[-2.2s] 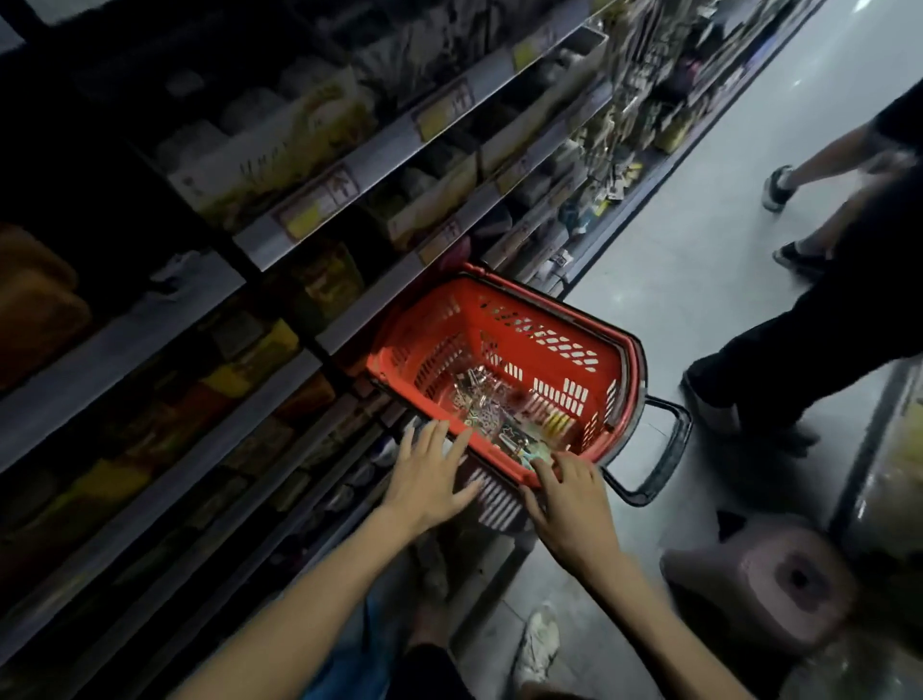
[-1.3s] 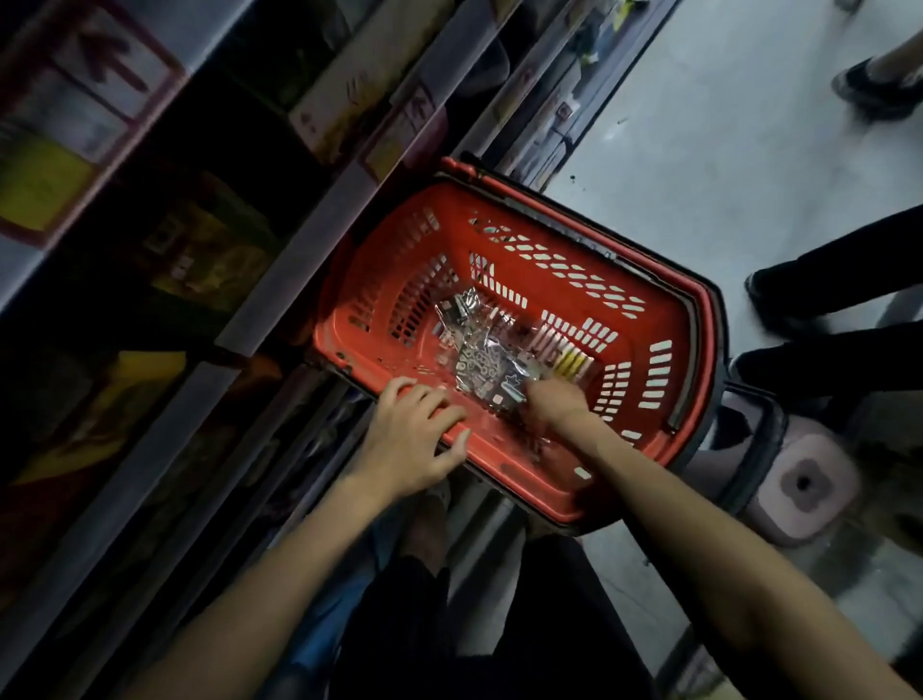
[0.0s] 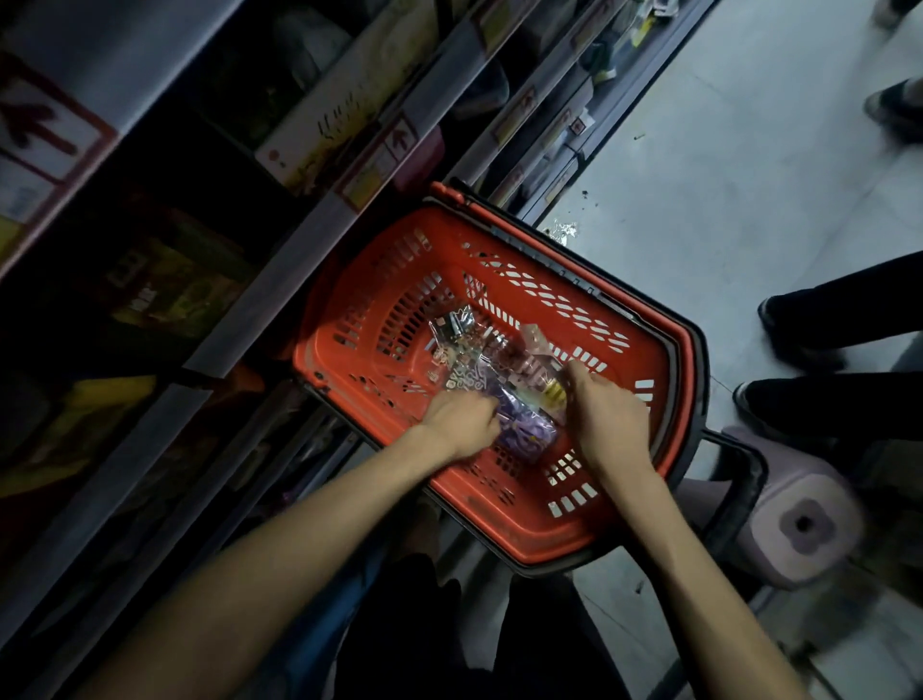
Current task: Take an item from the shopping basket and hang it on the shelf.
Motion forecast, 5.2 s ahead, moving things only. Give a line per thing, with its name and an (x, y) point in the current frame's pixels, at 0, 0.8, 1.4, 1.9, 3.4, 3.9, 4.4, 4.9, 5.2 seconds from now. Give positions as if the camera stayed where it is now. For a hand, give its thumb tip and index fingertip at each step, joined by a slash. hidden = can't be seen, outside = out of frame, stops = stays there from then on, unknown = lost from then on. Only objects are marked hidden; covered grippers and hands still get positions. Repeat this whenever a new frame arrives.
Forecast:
purple scissors pack: (519, 416) (526, 412) (491, 403) (478, 385) (723, 619) outside outside hidden hidden
green scissors pack: (555, 378) (558, 382) (559, 377) (551, 390) outside outside outside outside hidden
left hand: (490, 415)/(481, 414) (502, 402)/(511, 391) (482, 391)/(478, 377) (462, 374)/(464, 362) (704, 573)/(720, 587) outside unknown
right hand: (583, 408)/(573, 379) (582, 404)/(577, 381) (562, 376)/(565, 357) (549, 381)/(557, 354) outside outside unknown

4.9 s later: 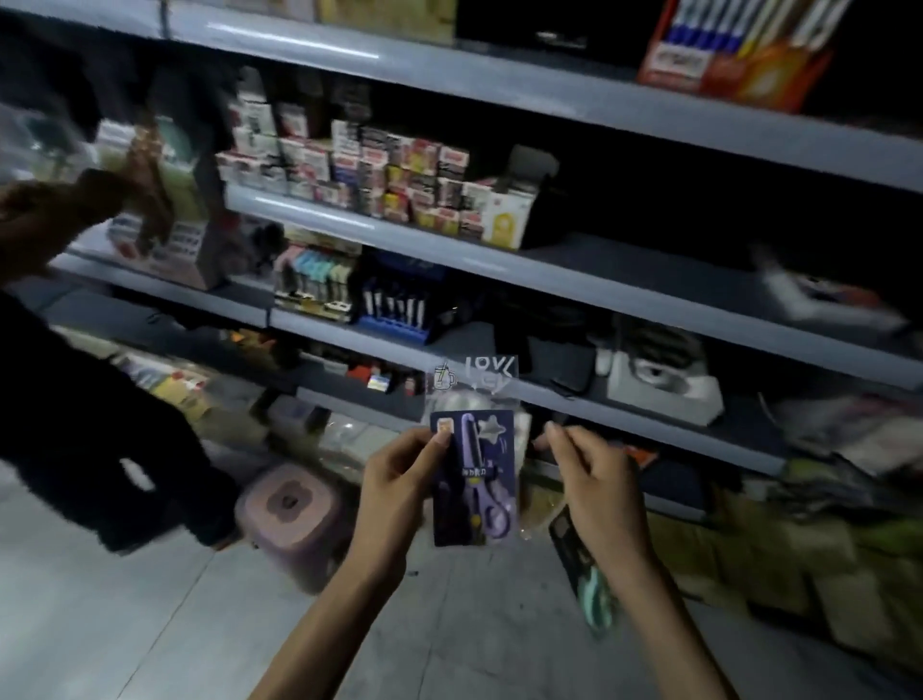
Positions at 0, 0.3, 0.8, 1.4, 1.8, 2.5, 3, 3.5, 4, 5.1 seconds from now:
purple scissors pack: (473, 465) (682, 445) outside outside outside outside outside outside outside outside
green scissors pack: (580, 560) (791, 548) outside outside outside outside outside outside outside outside
left hand: (441, 432)/(461, 448) (663, 404)/(662, 434) outside outside outside outside outside outside outside outside
right hand: (553, 428)/(538, 455) (766, 399)/(757, 450) outside outside outside outside outside outside outside outside

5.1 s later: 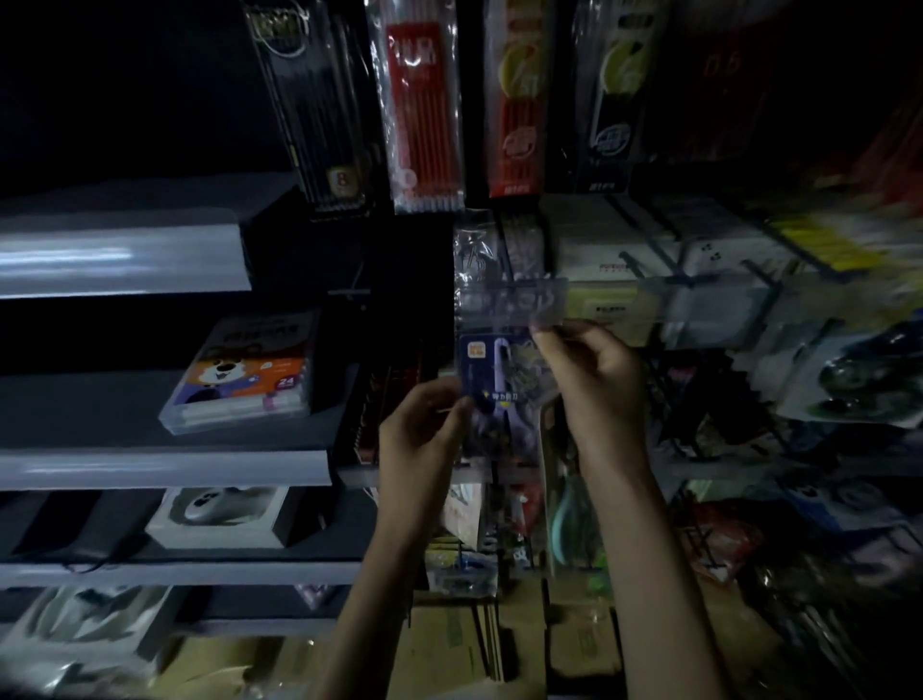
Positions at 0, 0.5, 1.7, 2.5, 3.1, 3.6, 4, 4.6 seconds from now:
purple scissors pack: (502, 378) (506, 376) (503, 348) stops
green scissors pack: (567, 488) (577, 557) (552, 525) (556, 511) (543, 494) (546, 499) (552, 523) (516, 499)
left hand: (465, 402)/(470, 387) (469, 419)/(468, 411) (469, 394)/(469, 386) (472, 391)/(464, 394) (473, 379)/(469, 380) (476, 380)/(469, 382) (470, 387)/(457, 381) (490, 468)/(499, 470)
right hand: (543, 328)/(541, 333) (534, 420)/(536, 416) (525, 387)/(532, 395) (521, 393)/(539, 393) (514, 376)/(527, 391) (518, 380)/(532, 383) (556, 392)/(552, 393) (579, 411)/(568, 379)

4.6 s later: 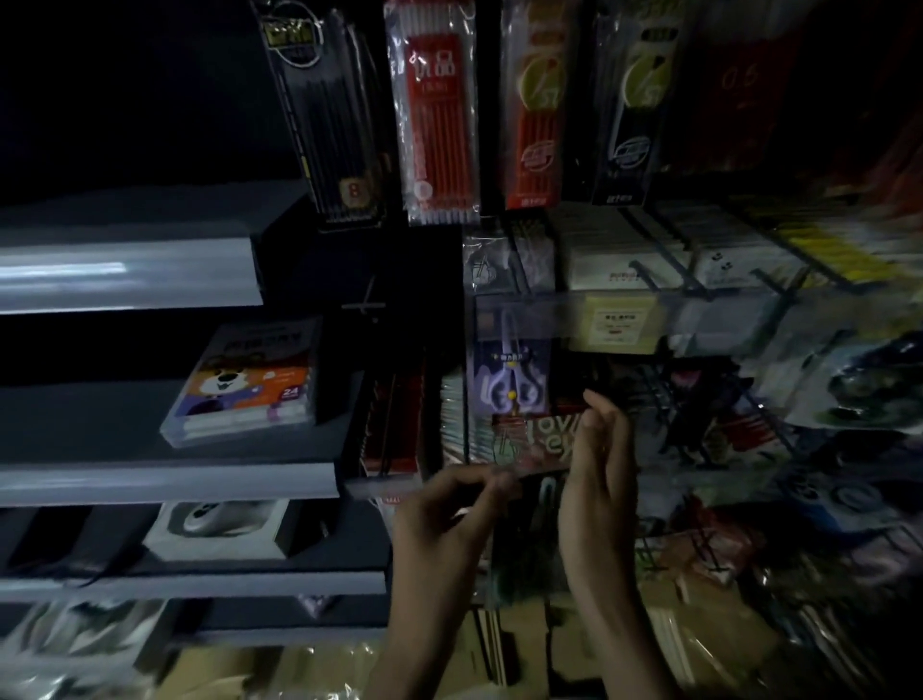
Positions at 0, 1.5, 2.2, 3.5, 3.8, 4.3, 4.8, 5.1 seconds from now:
green scissors pack: (534, 512) (543, 420) (522, 398) (524, 390) (525, 385) (518, 373) (511, 349) (510, 348)
left hand: (507, 482)/(516, 483) (458, 300)/(491, 294) (466, 312)/(489, 295) (501, 405)/(495, 391) (489, 405)/(483, 390) (495, 430)/(490, 423) (490, 391)/(485, 391) (494, 392)/(471, 393)
right hand: (596, 422)/(582, 389) (562, 370)/(569, 355) (544, 341)/(552, 328) (548, 359)/(564, 339) (553, 393)/(569, 369) (536, 414)/(557, 391) (527, 380)/(547, 368) (528, 389)/(553, 372)

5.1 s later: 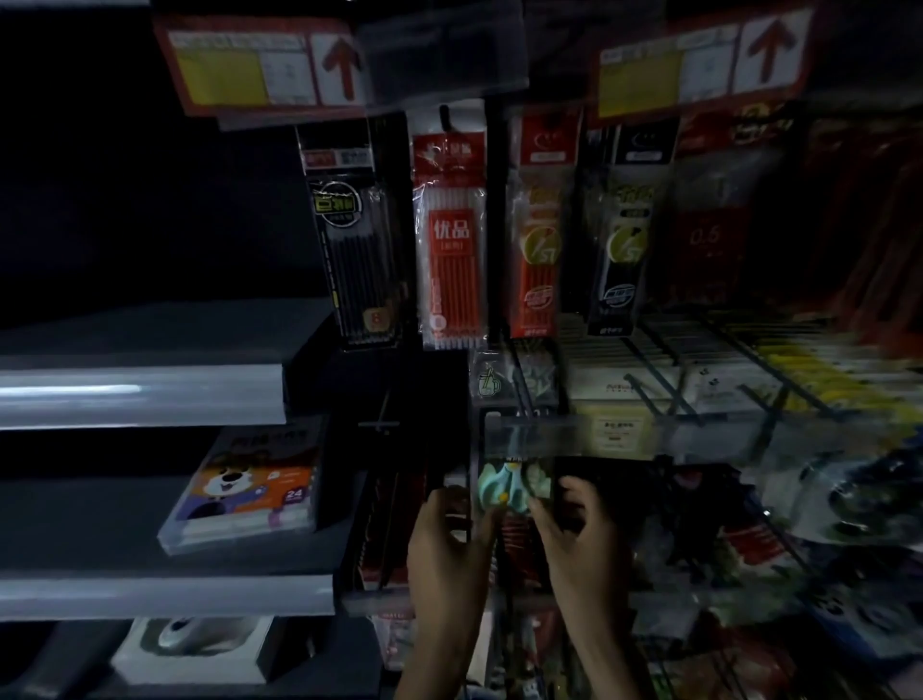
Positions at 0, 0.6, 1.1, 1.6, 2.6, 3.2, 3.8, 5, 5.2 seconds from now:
left hand: (498, 500)/(476, 501) (488, 486)/(471, 464) (492, 488)/(477, 467) (463, 575)/(444, 528) outside unknown
right hand: (531, 497)/(556, 479) (526, 486)/(554, 457) (528, 487)/(558, 458) (534, 571)/(567, 516) outside unknown

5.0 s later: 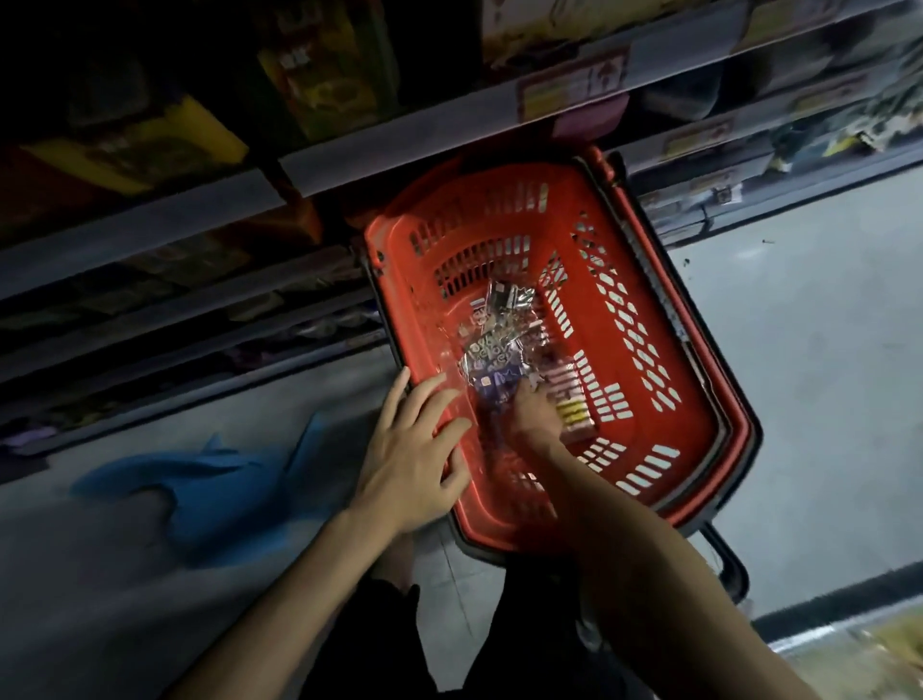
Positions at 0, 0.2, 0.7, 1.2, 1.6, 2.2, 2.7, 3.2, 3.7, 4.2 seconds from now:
purple scissors pack: (498, 387) (498, 387) (501, 387) (565, 340) (647, 306) (643, 312) (647, 307) (689, 310) (792, 391) outside
small clear packet with yellowish contents: hidden hidden hidden hidden hidden hidden hidden (571, 377) (630, 333) outside
left hand: (455, 450)/(462, 423) (454, 451)/(464, 423) (453, 451)/(462, 428) (502, 420)/(494, 405) (567, 387)/(554, 355) (557, 379)/(523, 378) (558, 372)/(552, 356) (561, 367)/(569, 380) (597, 311)/(612, 295) unknown
right hand: (505, 422)/(526, 388) (500, 420)/(538, 382) (514, 417)/(515, 412) (573, 356)/(582, 350) (657, 341)/(671, 326) (643, 341)/(659, 336) (643, 341)/(662, 338) (678, 347)/(693, 329) (819, 352)/(806, 340) outside

